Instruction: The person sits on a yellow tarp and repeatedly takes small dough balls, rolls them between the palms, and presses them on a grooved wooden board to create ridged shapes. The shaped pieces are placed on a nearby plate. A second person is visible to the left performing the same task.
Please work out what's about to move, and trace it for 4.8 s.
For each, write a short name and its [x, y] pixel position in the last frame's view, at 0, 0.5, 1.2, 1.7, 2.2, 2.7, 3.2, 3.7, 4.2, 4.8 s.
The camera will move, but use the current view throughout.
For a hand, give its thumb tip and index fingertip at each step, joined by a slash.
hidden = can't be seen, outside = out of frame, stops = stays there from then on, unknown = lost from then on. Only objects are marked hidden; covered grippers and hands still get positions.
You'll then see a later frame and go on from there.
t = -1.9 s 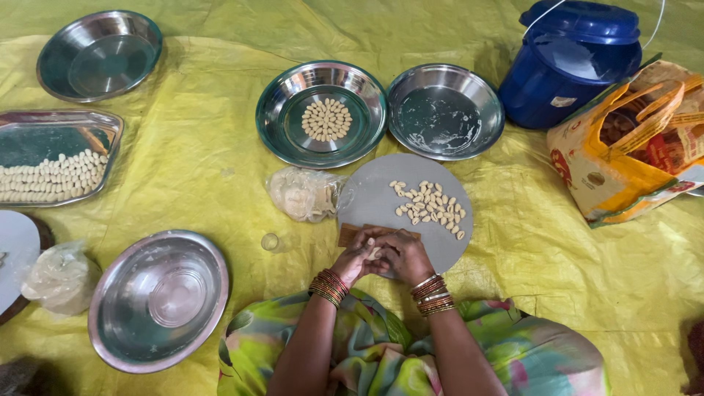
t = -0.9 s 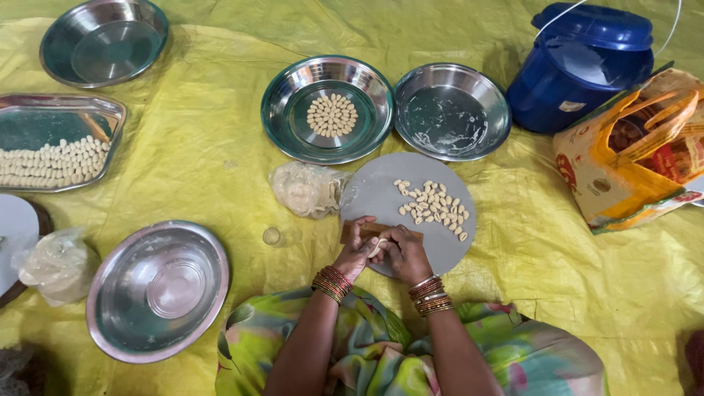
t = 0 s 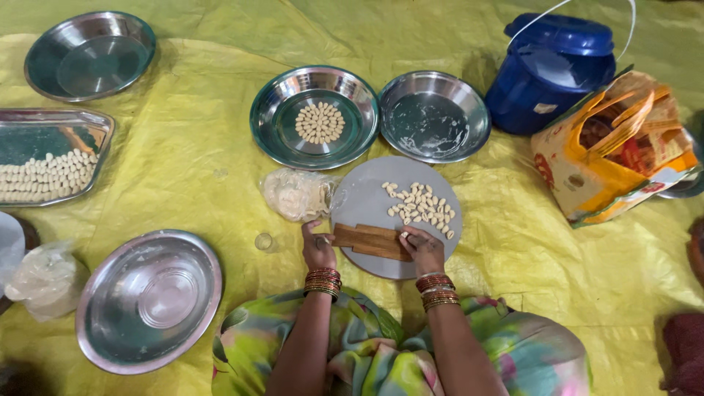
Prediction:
small dough piece: [405, 235] [419, 245] hidden hidden hidden [384, 241] [384, 241] [387, 242] [392, 242] [395, 241]
left hand: [316, 237]/[317, 221] [330, 237]/[328, 238] [340, 239]/[330, 240] [354, 231]/[345, 249] [359, 235]/[356, 238] stops
right hand: [411, 235]/[406, 231] [416, 234]/[414, 232] [416, 229]/[410, 231] [414, 233]/[409, 238] [401, 239]/[402, 237] [382, 241]/[384, 237] [384, 240]/[387, 237] [389, 243]/[391, 238] [396, 244]/[396, 238] [399, 242]/[400, 242]

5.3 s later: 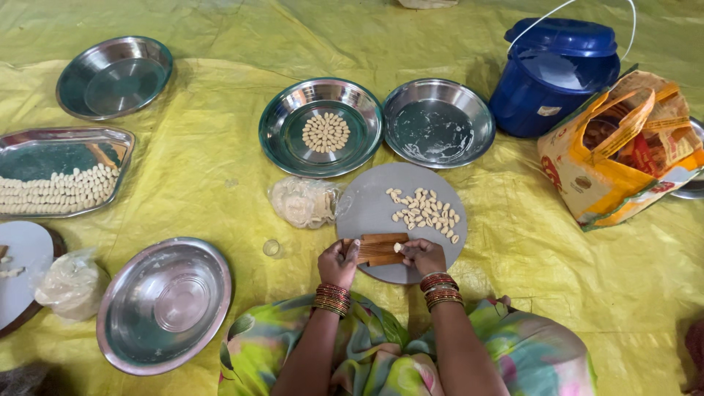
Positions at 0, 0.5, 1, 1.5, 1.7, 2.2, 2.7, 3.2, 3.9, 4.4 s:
lump of dough: hidden hidden hidden hidden hidden [371, 268] [374, 267] [370, 264] [358, 263] [362, 257]
small dough piece: [397, 247] [397, 247] [412, 241] [427, 235] stops
small dough piece: hidden hidden hidden hidden hidden hidden hidden [380, 254] [399, 242] [405, 241]
left hand: [356, 242]/[356, 247] [358, 243]/[356, 250] [346, 249]/[339, 261] [356, 260]/[352, 238] [368, 254]/[357, 229] [370, 255]/[363, 235] [374, 255]/[365, 232] [378, 258]/[371, 233] [356, 253]/[365, 245] [364, 253]/[363, 247]
right hand: [404, 246]/[403, 247] [396, 247]/[402, 247] [437, 236]/[435, 229] [367, 269]/[364, 251] [371, 267]/[366, 253] [381, 265]/[374, 258] [383, 263]/[377, 255] [385, 255]/[378, 250] [402, 241]/[398, 235] [407, 238]/[406, 235]

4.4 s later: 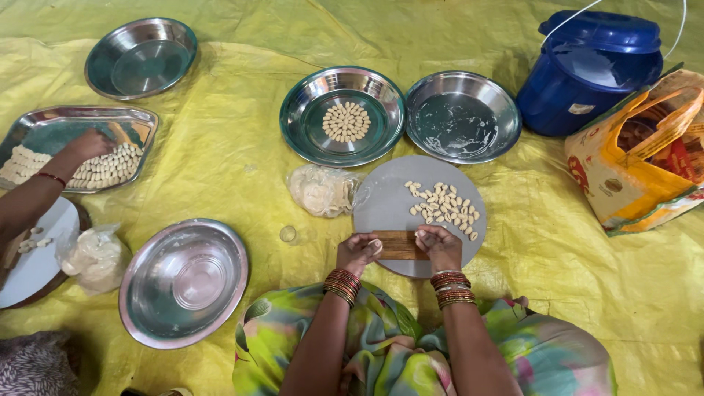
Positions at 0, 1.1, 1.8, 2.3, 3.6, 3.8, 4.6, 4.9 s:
small dough piece: [419, 233] [393, 245] [400, 238] hidden hidden hidden [442, 230] [420, 235]
left hand: [377, 243]/[376, 238] [383, 250]/[382, 222] [378, 243]/[381, 237] [372, 239]/[380, 236] [360, 239]/[349, 248] [366, 236]/[355, 249] [373, 240]/[362, 250] [358, 237]/[347, 249]
right hand: [421, 230]/[420, 227] [388, 249]/[390, 243] [399, 239]/[397, 232] [415, 231]/[412, 233] [439, 236]/[438, 231] [437, 236]/[436, 232] [448, 239]/[446, 231] [421, 235]/[419, 234]

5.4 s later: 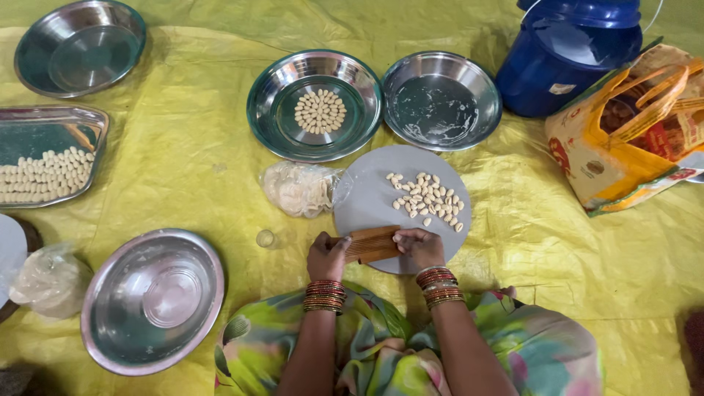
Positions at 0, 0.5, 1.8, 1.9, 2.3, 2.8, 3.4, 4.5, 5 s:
small dough piece: [396, 239] [388, 240] [396, 239] [396, 239] [403, 240] [399, 236] [407, 236] [383, 246] [388, 242]
left hand: [348, 238]/[339, 248] [350, 237]/[341, 250] [348, 236]/[336, 249] [347, 236]/[335, 248] [342, 235]/[334, 249] [335, 235]/[328, 252] [338, 242]/[323, 239] [376, 247]/[374, 244] [374, 243]/[374, 243]

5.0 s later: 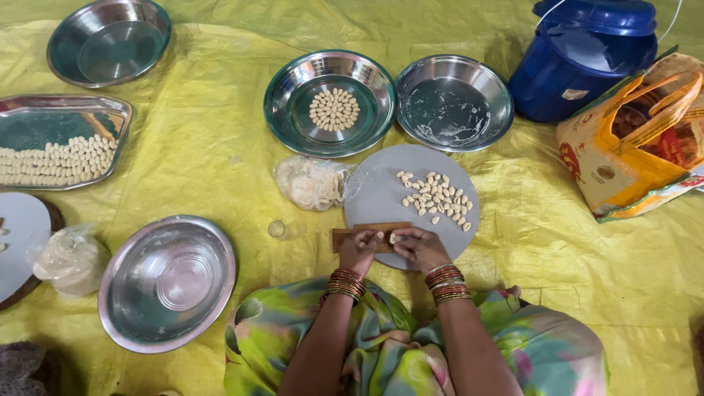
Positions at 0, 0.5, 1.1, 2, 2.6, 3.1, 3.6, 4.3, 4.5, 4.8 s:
left hand: [380, 237]/[380, 238] [372, 239]/[374, 224] [384, 240]/[392, 233] [382, 242]/[381, 225] [375, 250]/[371, 223] [353, 234]/[358, 237] [332, 237]/[314, 229] [342, 238]/[326, 238] [345, 236]/[333, 242] [356, 225]/[344, 239]
right hand: [400, 238]/[396, 233] [409, 232]/[408, 222] [392, 248]/[386, 237] [403, 230]/[401, 220] [412, 224]/[408, 219] [413, 226]/[407, 222] [410, 222]/[406, 224] [412, 229]/[411, 227] [414, 230]/[411, 227] [401, 235]/[400, 232]

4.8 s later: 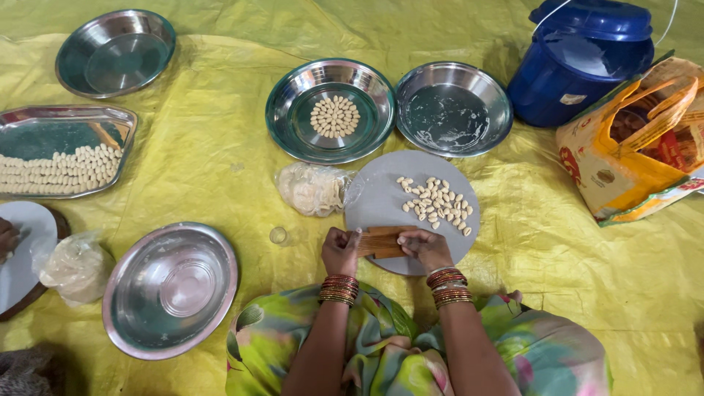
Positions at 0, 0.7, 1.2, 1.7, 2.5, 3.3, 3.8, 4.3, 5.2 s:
left hand: [358, 230]/[346, 244] [357, 231]/[347, 243] [356, 231]/[347, 243] [356, 231]/[347, 243] [354, 231]/[345, 244] [346, 233]/[341, 243] [355, 238]/[355, 227] [374, 236]/[376, 224] [379, 241]/[373, 230]
right hand: [402, 239]/[402, 237] [395, 242]/[399, 239] [400, 242]/[402, 238] [408, 242]/[408, 238] [413, 239]/[413, 238] [418, 237]/[420, 235] [418, 235]/[410, 221] [379, 251]/[375, 239] [389, 243]/[386, 241]

